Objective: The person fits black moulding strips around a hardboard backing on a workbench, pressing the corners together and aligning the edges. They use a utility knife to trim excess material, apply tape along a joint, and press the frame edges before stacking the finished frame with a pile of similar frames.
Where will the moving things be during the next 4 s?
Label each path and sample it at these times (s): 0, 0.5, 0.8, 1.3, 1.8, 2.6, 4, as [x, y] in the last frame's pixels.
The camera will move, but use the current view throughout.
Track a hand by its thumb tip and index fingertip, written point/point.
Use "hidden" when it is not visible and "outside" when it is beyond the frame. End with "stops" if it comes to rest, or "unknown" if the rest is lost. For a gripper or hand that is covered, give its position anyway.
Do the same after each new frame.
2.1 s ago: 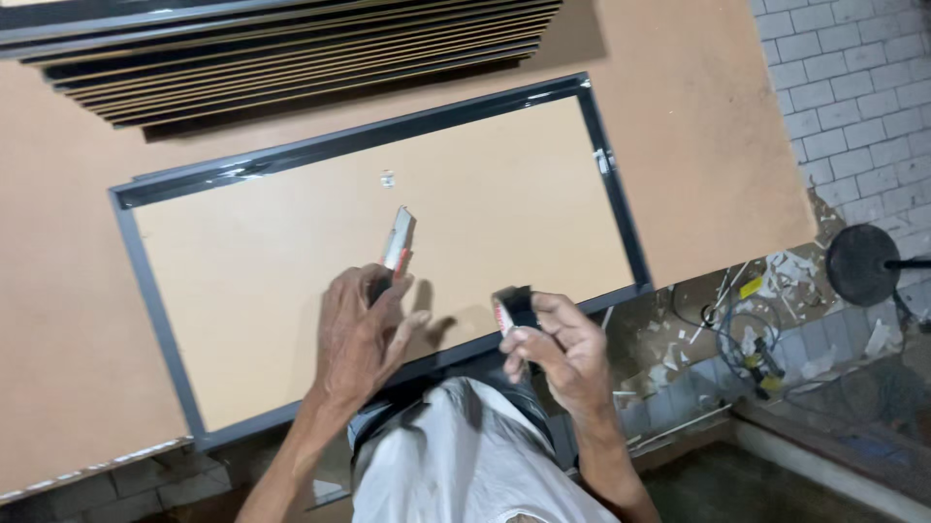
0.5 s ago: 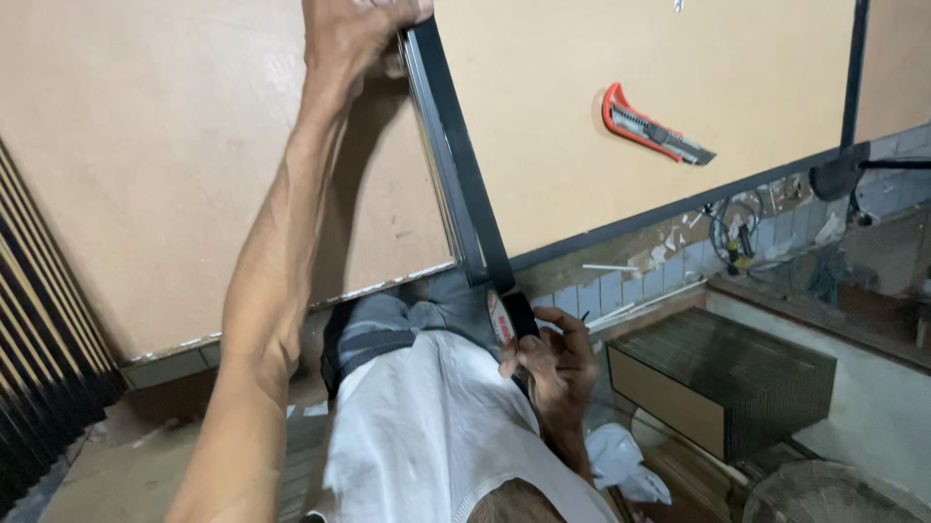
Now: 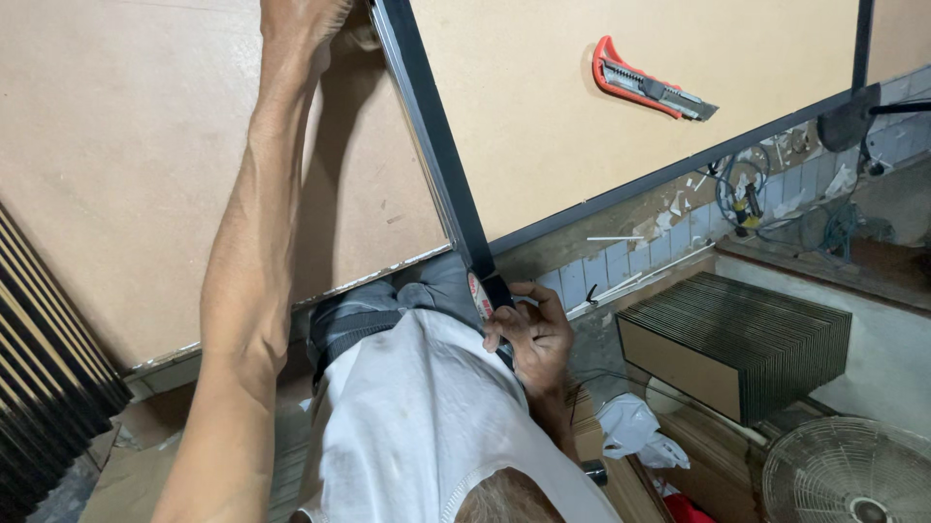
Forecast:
red utility knife: [652, 87] [652, 87] [652, 87] [652, 87] [549, 138] [413, 205] [687, 18]
black tape roll: [492, 302] [481, 292] [481, 294] [466, 282] [460, 283] [491, 296] [759, 101]
black-edged hardboard frame: [640, 80] [640, 80] [640, 80] [640, 80] [640, 80] [618, 71] [566, 34]
right hand: [504, 313]/[514, 288] [484, 286]/[494, 270] [477, 267]/[485, 262] [466, 257]/[458, 267] [456, 261]/[450, 272] [486, 299]/[489, 306] [757, 109]/[720, 82]

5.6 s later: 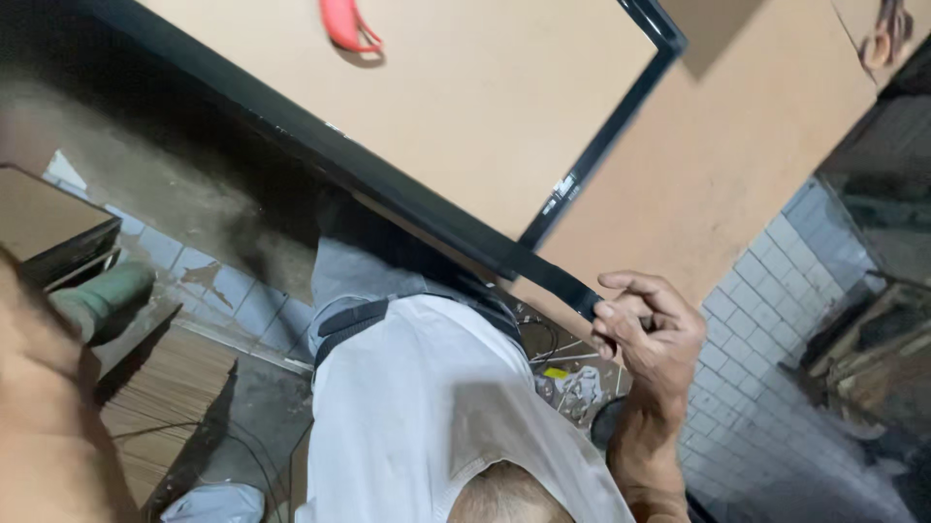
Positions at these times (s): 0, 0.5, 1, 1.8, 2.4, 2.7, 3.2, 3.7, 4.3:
red utility knife: [343, 20] [343, 20] [343, 20] [343, 20] outside [456, 253] [234, 56] outside outside
black tape roll: [608, 315] [571, 299] [544, 278] [543, 272] [523, 265] [503, 267] [502, 270] [529, 232] [587, 243]
black-edged hardboard frame: [393, 73] [393, 73] [393, 73] [393, 73] [393, 73] [393, 73] [393, 73] outside outside
right hand: [598, 301]/[605, 278] [554, 285]/[561, 282] [535, 268]/[533, 267] [549, 246]/[550, 245] [516, 253]/[509, 263] [497, 257]/[487, 268] [493, 260]/[488, 265] [486, 238]/[535, 210] [577, 213]/[594, 219]

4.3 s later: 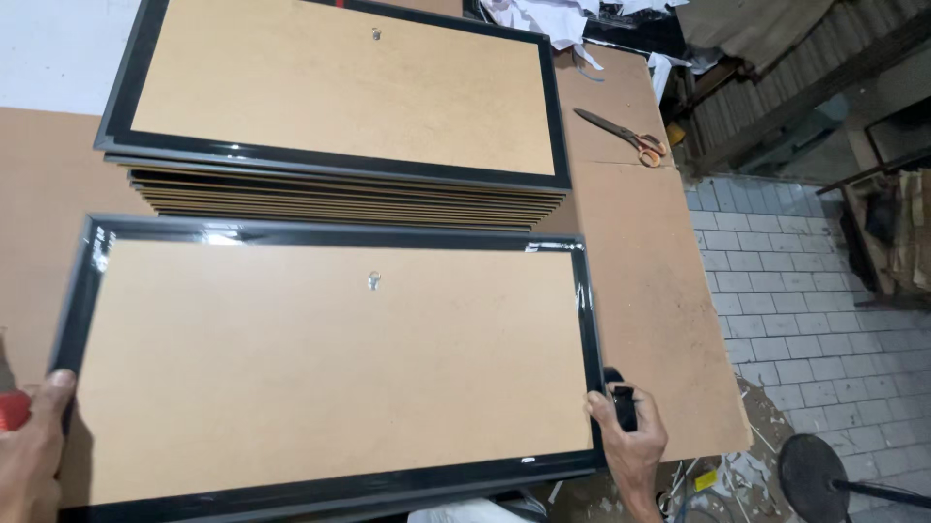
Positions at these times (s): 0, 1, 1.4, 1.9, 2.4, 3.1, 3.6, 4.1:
red utility knife: [12, 411] [127, 138] [307, 359] [377, 416] stops
black tape roll: [620, 402] [591, 181] [551, 291] [455, 359] [474, 303] [484, 282] [598, 292] [585, 299]
black-edged hardboard frame: [337, 363] [336, 97] [446, 117] stops
left hand: [74, 370]/[76, 394] [176, 182]/[115, 165] [347, 358]/[307, 305] [433, 352]/[427, 344] [137, 303]/[124, 306] [128, 306]/[56, 307] unknown
right hand: [597, 390]/[609, 382] [564, 200]/[583, 166] [538, 294]/[534, 272] [447, 374]/[429, 356] [494, 308]/[475, 267] [496, 272]/[480, 244] [576, 294]/[581, 283] [564, 297]/[567, 291]

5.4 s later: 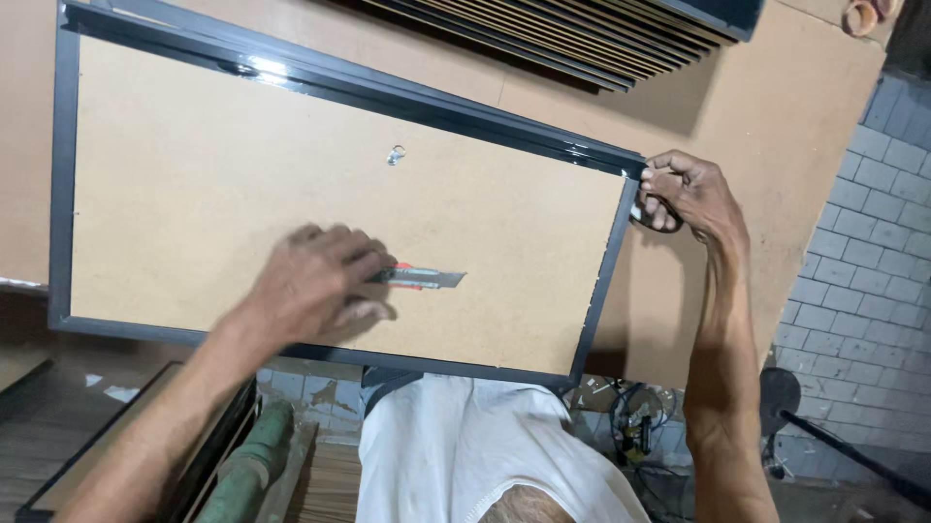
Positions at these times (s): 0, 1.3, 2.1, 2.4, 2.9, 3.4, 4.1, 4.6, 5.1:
red utility knife: [396, 276] [539, 219] [509, 276] [509, 276] [509, 276] [509, 276] [511, 260] [512, 250] [509, 377]
black tape roll: [655, 200] [685, 248] [558, 368] [567, 364] [543, 443] [524, 408] [518, 400] stops
left hand: [385, 291]/[376, 253] [507, 238]/[531, 195] [606, 168]/[603, 155] [610, 167]/[612, 116] [583, 142]/[566, 115] [617, 180]/[620, 124] [583, 292]/[602, 177] [482, 273]/[505, 219] [442, 374]/[508, 356]
right hand: [646, 175]/[642, 176] [694, 233]/[691, 213] [560, 360]/[598, 329] [568, 351]/[602, 321] [550, 454]/[568, 434] [530, 406]/[541, 393] [527, 380]/[526, 371] [532, 369]/[519, 378] [526, 372]/[514, 378]

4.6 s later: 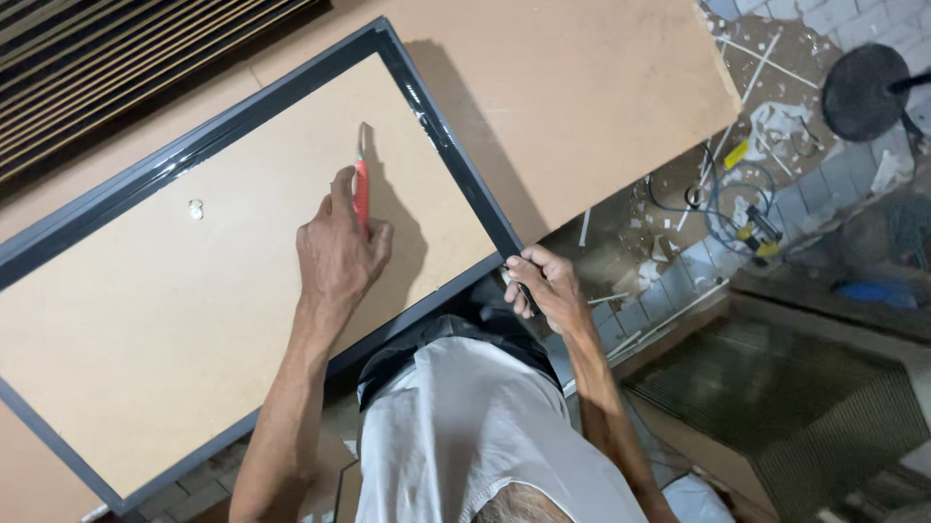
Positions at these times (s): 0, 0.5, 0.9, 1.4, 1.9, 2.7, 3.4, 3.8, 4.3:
red utility knife: [361, 186] [462, 283] [489, 240] [256, 284] [231, 321] stops
black tape roll: [521, 286] [518, 290] [587, 292] [420, 334] [136, 448] [163, 498] [243, 489] [234, 486] [229, 490]
left hand: [380, 224]/[352, 168] [419, 326]/[455, 268] [488, 274]/[503, 234] [310, 328]/[279, 294] [74, 379]/[67, 371] [55, 273]/[19, 243] unknown
right hand: [512, 260]/[511, 276] [510, 266]/[508, 280] [578, 287]/[574, 286] [420, 340]/[415, 322] [131, 460]/[161, 384] [161, 520]/[186, 460] [241, 492]/[261, 466] [230, 472]/[245, 465] [215, 467]/[221, 479]

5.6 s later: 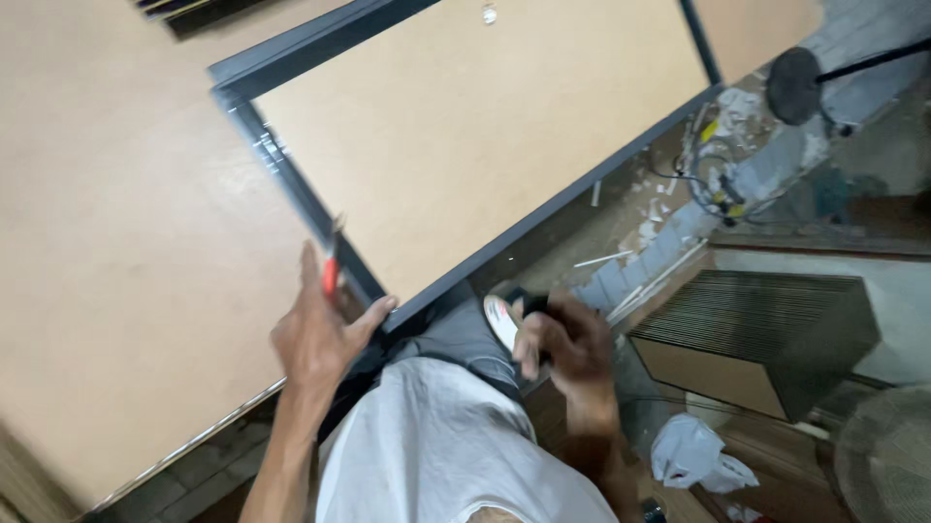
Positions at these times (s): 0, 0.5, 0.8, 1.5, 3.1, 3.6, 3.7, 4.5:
red utility knife: [330, 270] [314, 324] [323, 313] [514, 54] [514, 24] stops
black tape roll: [516, 323] [717, 80] [704, 85] [655, 58] [667, 88] [712, 57] [710, 61] [683, 72]
black-edged hardboard frame: [480, 123] [434, 125] [427, 135] [508, 106] stops
left hand: [393, 309]/[307, 252] [348, 332]/[311, 320] [362, 333]/[327, 330] [554, 47]/[516, 36] unknown
right hand: [535, 318]/[525, 305] [690, 113]/[718, 67] [679, 108]/[702, 68] [652, 89]/[623, 64] [678, 79]/[635, 55] [694, 68]/[693, 61] [694, 70]/[692, 63] [671, 77]/[667, 73]

